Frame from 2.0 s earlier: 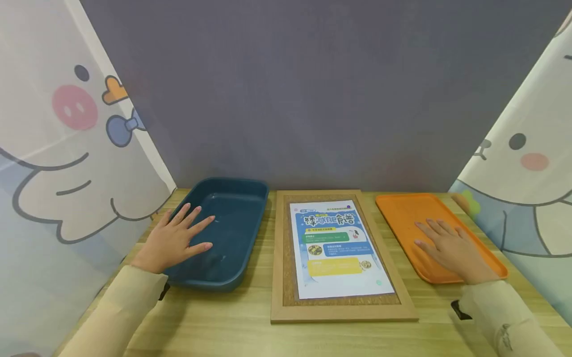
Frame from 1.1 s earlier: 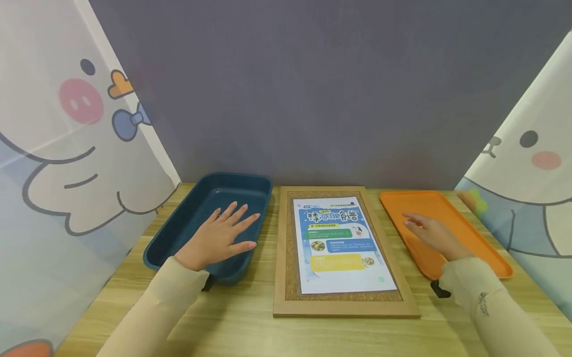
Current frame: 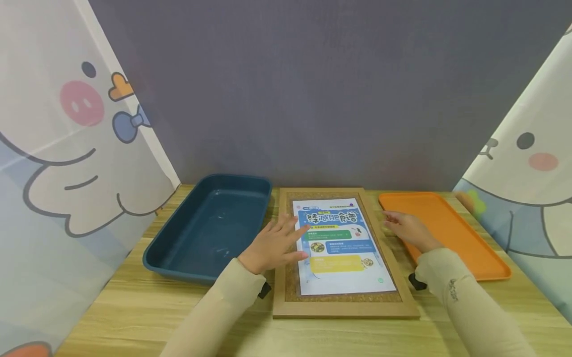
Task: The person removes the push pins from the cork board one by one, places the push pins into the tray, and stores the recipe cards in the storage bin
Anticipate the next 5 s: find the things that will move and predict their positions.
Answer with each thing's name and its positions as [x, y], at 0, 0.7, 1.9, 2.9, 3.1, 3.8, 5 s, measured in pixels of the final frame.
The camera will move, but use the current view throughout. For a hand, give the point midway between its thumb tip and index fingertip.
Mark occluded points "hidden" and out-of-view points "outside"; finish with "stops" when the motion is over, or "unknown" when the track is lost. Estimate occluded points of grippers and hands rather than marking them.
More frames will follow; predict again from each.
left hand: [308, 244] [317, 247] [311, 261] [312, 264] unknown
right hand: [385, 220] [371, 214] [367, 209] [356, 206] stops

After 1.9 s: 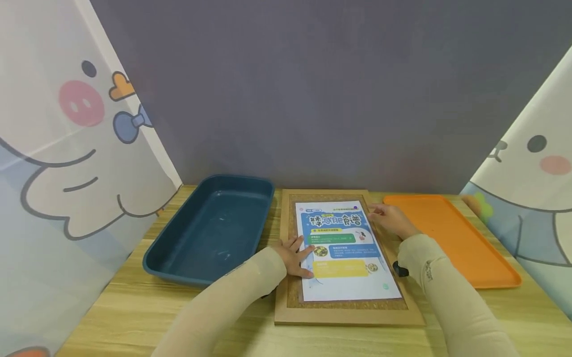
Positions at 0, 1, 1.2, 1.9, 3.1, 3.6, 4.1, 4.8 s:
right hand: [372, 213] [360, 209] stops

